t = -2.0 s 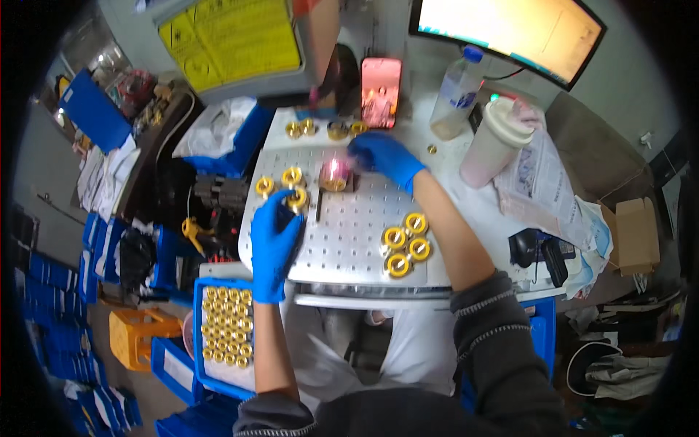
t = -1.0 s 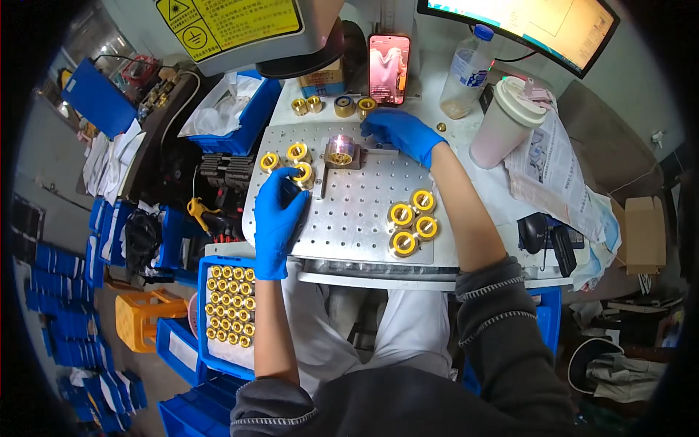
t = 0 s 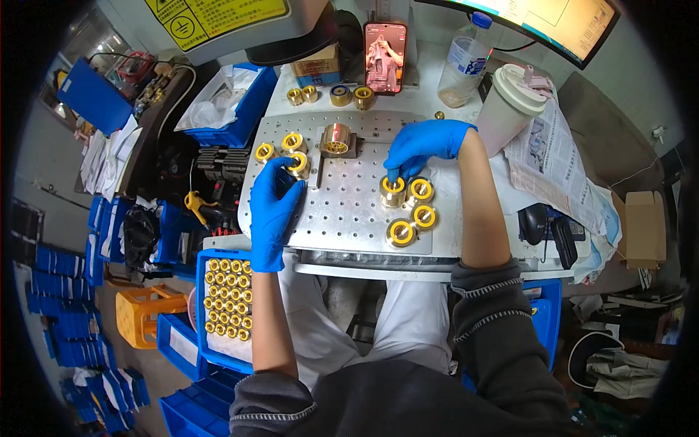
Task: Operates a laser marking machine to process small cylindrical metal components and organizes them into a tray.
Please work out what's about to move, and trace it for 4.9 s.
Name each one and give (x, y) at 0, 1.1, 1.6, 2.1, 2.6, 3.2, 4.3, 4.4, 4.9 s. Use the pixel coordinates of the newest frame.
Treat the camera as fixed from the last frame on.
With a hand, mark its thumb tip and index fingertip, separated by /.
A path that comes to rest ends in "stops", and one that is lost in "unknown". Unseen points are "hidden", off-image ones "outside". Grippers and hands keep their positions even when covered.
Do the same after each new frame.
brass cylindrical fitting: (336, 139) (336, 140) (257, 171) (269, 175) stops
brass cylindrical fitting: (392, 190) (364, 112) (338, 135) (337, 138) stops
brass cylindrical fitting: (419, 190) (419, 190) (419, 190) (419, 190) (419, 190) (419, 190) (412, 172) (411, 173) (375, 125)
left hand: (301, 185)/(295, 165) (340, 149)/(329, 122) (268, 188)/(252, 171) (266, 179)/(253, 170) (268, 166)/(257, 161) (270, 165)/(259, 159) (271, 170)/(261, 165) stops
right hand: (386, 164)/(391, 177) (367, 96)/(357, 97) (344, 116)/(337, 117) (339, 122)/(333, 124) (338, 124)/(332, 123) (332, 124)/(337, 127) (403, 163)/(414, 171) (400, 163)/(409, 171) (385, 105)/(376, 109)

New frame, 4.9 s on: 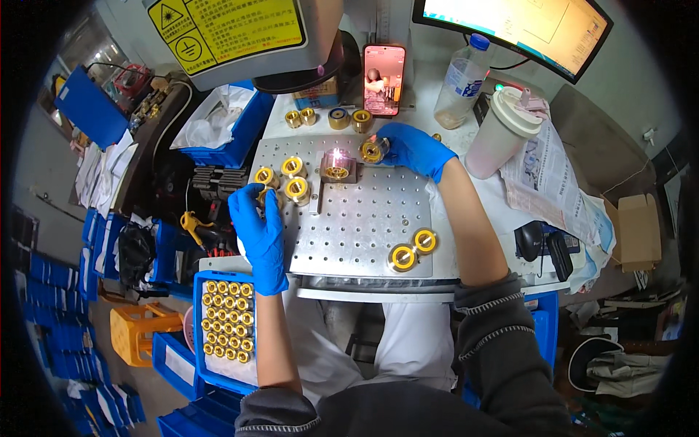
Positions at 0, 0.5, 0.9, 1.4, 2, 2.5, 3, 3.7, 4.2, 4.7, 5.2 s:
brass cylindrical fitting: (336, 165) (336, 165) (336, 165) (336, 165) (336, 165) (336, 165) (342, 154) (281, 224) (291, 219) stops
brass cylindrical fitting: (374, 151) (374, 148) (373, 151) (371, 151) (394, 144) (391, 137) (388, 137) (343, 147) (338, 162) stops
left hand: (269, 195)/(261, 189) (269, 196)/(260, 191) (270, 197)/(260, 191) (268, 199)/(258, 194) (289, 191)/(273, 184) (289, 183)/(273, 173) (354, 168)/(340, 149) (295, 241)/(282, 223) (300, 233)/(287, 217) (277, 212)/(266, 205) (301, 220)/(278, 197)
right hand: (382, 128)/(373, 133) (375, 128)/(364, 132) (375, 131)/(363, 132) (378, 143)/(364, 134) (403, 151)/(395, 128) (397, 138)/(391, 118) (392, 141)/(382, 122) (355, 134)/(347, 137) (340, 145)/(335, 152) (341, 144)/(333, 150) (362, 119)/(351, 132)

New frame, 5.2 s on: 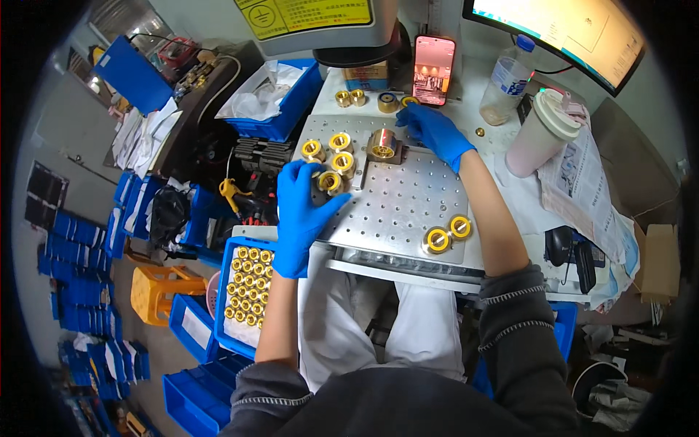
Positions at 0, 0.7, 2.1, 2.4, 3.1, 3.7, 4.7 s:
brass cylindrical fitting: (311, 168) hidden (253, 222) (220, 281) (253, 328) hidden hidden
brass cylindrical fitting: (330, 182) (327, 181) (267, 233) (222, 292) (257, 331) (271, 338) hidden
brass cylindrical fitting: (312, 150) (313, 144) (250, 218) (218, 277) (247, 325) hidden hidden
brass cylindrical fitting: (343, 164) (339, 160) (265, 229) (224, 285) (255, 330) hidden hidden
left hand: (340, 194)/(321, 169) (322, 182)/(334, 161) (250, 240)/(258, 230) (225, 292)/(226, 286) (255, 338)/(260, 332) (276, 344)/(279, 336) (315, 153)/(310, 136)
right hand: (409, 104)/(397, 116) (402, 106)/(393, 113) (411, 107)/(402, 112) (413, 115)/(406, 117) (440, 106)/(434, 99) (446, 112)/(437, 109) (452, 234)/(461, 218)

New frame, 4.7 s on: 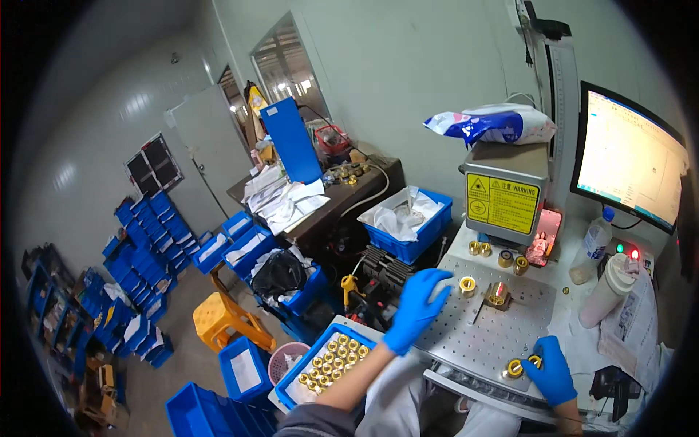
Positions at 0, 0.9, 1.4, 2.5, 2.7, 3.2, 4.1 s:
brass cylindrical fitting: (498, 294) (498, 294) (496, 292) (461, 300) stops
brass cylindrical fitting: (534, 362) (545, 320) (512, 273) (492, 289) stops
left hand: (449, 290)/(448, 276) (469, 280)/(466, 273) (489, 299)/(492, 277) (457, 314)/(453, 298) (454, 315)/(452, 300) (453, 315)/(454, 301) (451, 309)/(446, 295)
right hand: (524, 368)/(533, 356) (552, 317)/(548, 321) (519, 259)/(512, 258) (499, 275)/(494, 274) (497, 282)/(492, 279) (518, 274)/(517, 275) (528, 286)/(532, 287)

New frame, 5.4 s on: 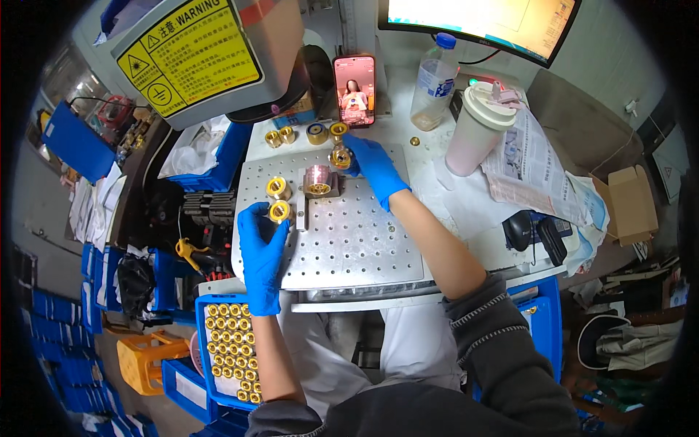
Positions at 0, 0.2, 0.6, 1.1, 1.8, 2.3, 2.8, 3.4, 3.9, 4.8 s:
brass cylindrical fitting: (318, 181) (318, 181) (318, 181) (318, 181) (302, 169) (250, 201) (256, 200) stops
brass cylindrical fitting: (341, 157) (340, 156) (340, 157) (339, 156) (332, 151) (324, 161) (318, 169) (317, 180) stops
left hand: (287, 224)/(269, 209) (286, 225)/(268, 209) (286, 225)/(268, 209) (281, 221)/(261, 206) (306, 182)/(292, 161) (262, 211)/(246, 198) stops
right hand: (346, 135)/(339, 149) (346, 133)/(337, 147) (345, 132)/(337, 147) (344, 131)/(337, 148) (339, 132)/(329, 136) (327, 140)/(320, 151) (324, 153)/(318, 159) (323, 164)/(317, 171) (432, 285)/(432, 280) (497, 380)/(497, 373)

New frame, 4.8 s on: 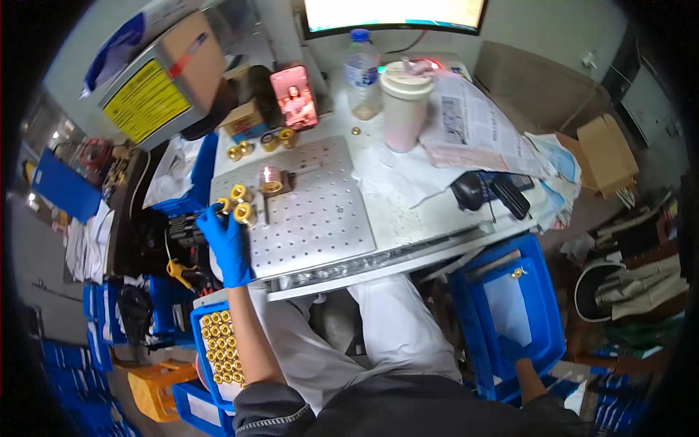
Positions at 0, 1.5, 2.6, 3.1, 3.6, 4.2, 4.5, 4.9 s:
pair of brass fittings: hidden (408, 181) (307, 201) stops
left hand: (233, 214)/(219, 206) (252, 191)/(241, 187) (216, 216)/(219, 218) (218, 210)/(208, 199) (230, 210)/(225, 203) (247, 190)/(234, 186) (241, 188)/(239, 179) (230, 186)/(234, 179)
right hand: (497, 351)/(496, 345) (419, 176)/(408, 165) (479, 209)/(483, 189) (481, 298)/(483, 291) (493, 285)/(494, 279) (475, 243)/(475, 236) (513, 239)/(513, 230) (468, 201)/(464, 187)

